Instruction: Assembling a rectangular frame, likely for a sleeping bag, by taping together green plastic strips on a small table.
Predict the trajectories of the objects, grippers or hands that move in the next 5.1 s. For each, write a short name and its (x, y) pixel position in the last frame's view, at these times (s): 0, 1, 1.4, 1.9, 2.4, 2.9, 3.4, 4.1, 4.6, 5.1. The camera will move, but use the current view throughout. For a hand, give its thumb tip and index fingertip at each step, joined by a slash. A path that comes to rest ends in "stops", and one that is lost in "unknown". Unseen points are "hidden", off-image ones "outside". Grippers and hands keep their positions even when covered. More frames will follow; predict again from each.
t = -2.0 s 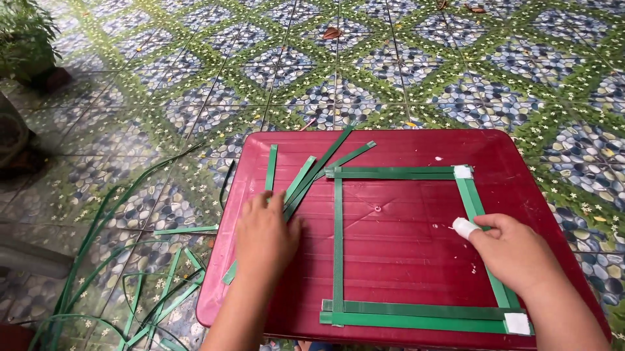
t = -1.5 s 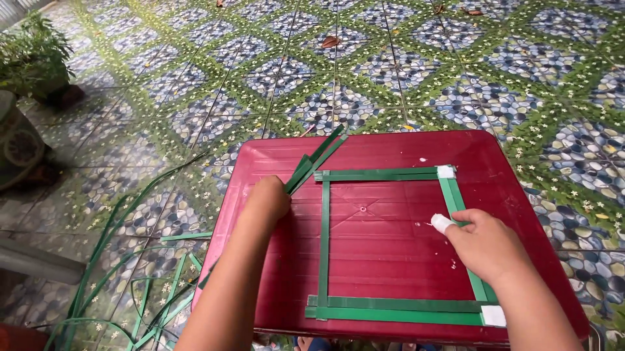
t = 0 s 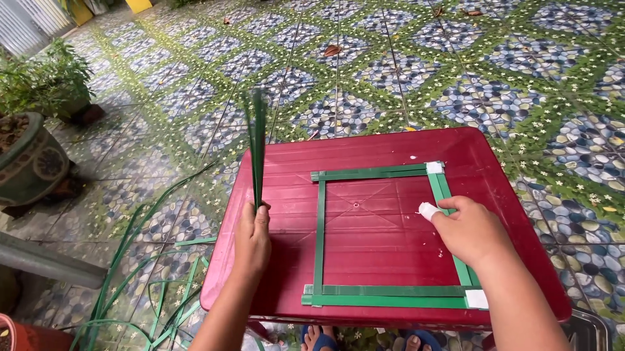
bunch of green plastic strips: (258, 180) (335, 150) (340, 151) (340, 148) (342, 149) (342, 148) (345, 149) (342, 147) (339, 152) (339, 152)
dark green plastic strip: hidden hidden hidden hidden hidden hidden hidden hidden (337, 122) (265, 216)
light green plastic strip: hidden hidden hidden hidden hidden hidden hidden hidden (337, 124) (268, 216)
left hand: (261, 209)/(268, 213) (326, 157)/(327, 146) (335, 154)/(337, 146) (321, 149)/(319, 137) (316, 155)/(316, 152) (315, 149)/(314, 152) (330, 152)/(318, 140) (321, 151)/(312, 150) (317, 132)/(310, 135) (263, 220)/(266, 231)
right hand: (425, 206)/(438, 206) (439, 213)/(441, 203) (440, 214)/(443, 205) (436, 199)/(449, 200) (441, 206)/(447, 201) (439, 205)/(448, 203) (440, 206)/(448, 203) (442, 207)/(448, 203) (448, 205)/(453, 202) (445, 205)/(455, 211)

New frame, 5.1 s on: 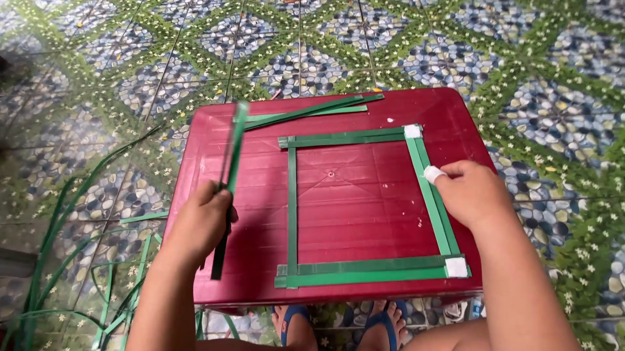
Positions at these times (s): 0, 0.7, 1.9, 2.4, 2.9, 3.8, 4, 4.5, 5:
green plastic strip frame: (363, 205) (363, 205) (320, 167) (349, 224) (375, 229) (383, 232) (386, 219) (383, 210) (384, 212)
dark green plastic strip: (227, 190) (200, 208) (213, 217) stops
light green plastic strip: (230, 190) (197, 209) (206, 225) stops
left hand: (225, 195)/(229, 208) (207, 207)/(194, 227) (257, 248)/(262, 209) (279, 269)/(273, 262) (207, 241)/(203, 238) (290, 224)/(280, 223) (293, 220)/(287, 219) (282, 207)/(289, 207) (285, 212)/(293, 205)
right hand: (430, 171)/(438, 176) (398, 183)/(400, 178) (524, 136)/(512, 128) (533, 137)/(501, 141) (465, 160)/(465, 171) (436, 161)/(435, 173) (444, 161)/(438, 171) (445, 156)/(425, 157) (446, 158)/(430, 162)

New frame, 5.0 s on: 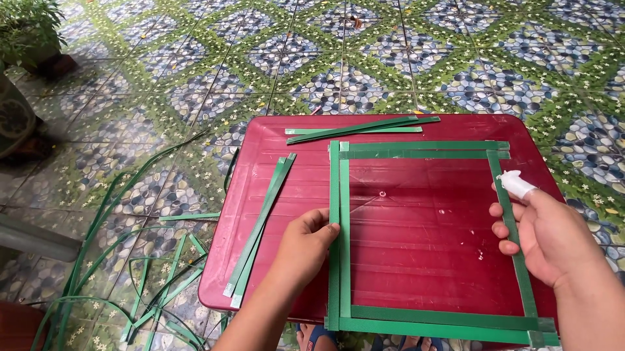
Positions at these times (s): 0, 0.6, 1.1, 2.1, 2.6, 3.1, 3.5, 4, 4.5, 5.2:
dark green plastic strip: (263, 222) (263, 222) (263, 222) (263, 222) (263, 222) (261, 221) (263, 219) (361, 219) (430, 188) (419, 184)
left hand: (336, 225)/(345, 219) (336, 223)/(345, 216) (338, 223)/(345, 215) (338, 224)/(344, 222) (337, 226)/(340, 216) (270, 222)/(259, 213) (267, 226)/(256, 216) (333, 225)/(333, 227) (351, 234)/(328, 200) (343, 219)/(340, 197)
right hand: (518, 186)/(496, 189) (517, 190)/(494, 190) (519, 189)/(500, 189) (521, 189)/(501, 188) (516, 191)/(494, 186) (500, 199)/(484, 194) (497, 201)/(485, 198) (491, 203)/(478, 183) (536, 197)/(527, 185) (525, 198)/(517, 188)

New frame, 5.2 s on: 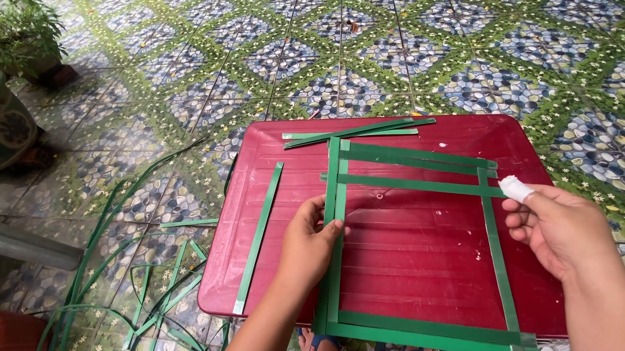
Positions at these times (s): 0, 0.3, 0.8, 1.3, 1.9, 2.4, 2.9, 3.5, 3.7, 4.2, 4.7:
green plastic strip frame: (417, 246) (416, 254) (395, 263) (384, 264) stops
dark green plastic strip: (415, 185) (412, 183) (380, 195) (373, 189) (382, 190) stops
left hand: (339, 221)/(335, 200) (340, 235)/(332, 211) (316, 196)/(311, 198) (303, 194)/(293, 200) (300, 193)/(302, 197) (300, 195)/(307, 200) (301, 194)/(312, 199) stops
right hand: (519, 196)/(511, 187) (508, 190)/(508, 184) (474, 195)/(472, 181) (478, 200)/(476, 177) (481, 194)/(472, 180) (497, 184)/(464, 184) (500, 181)/(490, 176) (504, 181)/(482, 178) (504, 179)/(482, 178) (499, 178)/(482, 174) (501, 184)/(482, 171)

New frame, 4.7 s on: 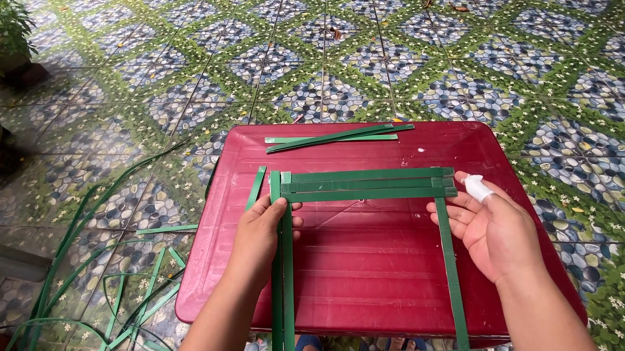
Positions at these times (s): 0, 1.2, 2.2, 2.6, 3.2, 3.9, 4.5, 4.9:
dark green plastic strip: (366, 194) (366, 194) (365, 194) (364, 194) (364, 196) (364, 196) (364, 195) (360, 207)
left hand: (283, 200)/(295, 205) (283, 200)/(295, 204) (283, 200)/(294, 205) (282, 200)/(292, 205) (282, 204)/(290, 204) (280, 204)/(289, 202) (281, 204)/(291, 203) (289, 212)/(269, 196)
right hand: (475, 189)/(457, 177) (473, 189)/(456, 174) (467, 190)/(451, 179) (472, 190)/(447, 179) (467, 190)/(445, 184) (465, 194)/(445, 184) (466, 193)/(446, 183) (464, 201)/(453, 193)

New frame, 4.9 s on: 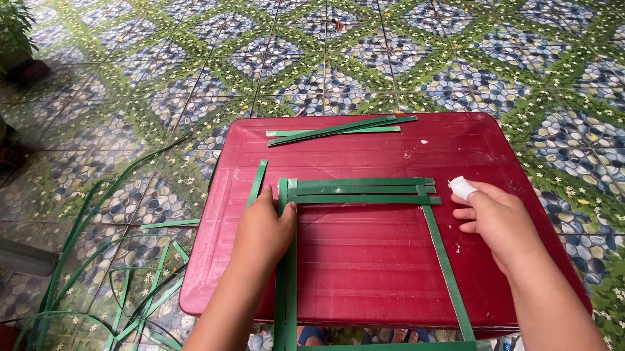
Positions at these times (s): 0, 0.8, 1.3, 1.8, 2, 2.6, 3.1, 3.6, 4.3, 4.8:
dark green plastic strip: (361, 199) (365, 198) (366, 199) (366, 198) (366, 198) (367, 199) (373, 199) (374, 195) (374, 207) (387, 199)
left hand: (291, 204)/(271, 189) (302, 220)/(284, 189) (300, 219)/(283, 187) (301, 220)/(284, 187) (301, 220)/(285, 189) (301, 219)/(284, 187) (301, 228)/(281, 188) (305, 226)/(281, 191) (295, 219)/(283, 191) (294, 217)/(281, 189)
right hand: (467, 192)/(456, 184) (462, 196)/(450, 182) (461, 196)/(451, 183) (461, 196)/(451, 182) (461, 197)/(451, 183) (461, 195)/(452, 182) (473, 188)/(457, 183) (466, 186)/(453, 177) (463, 182)/(448, 185) (484, 177)/(472, 181)

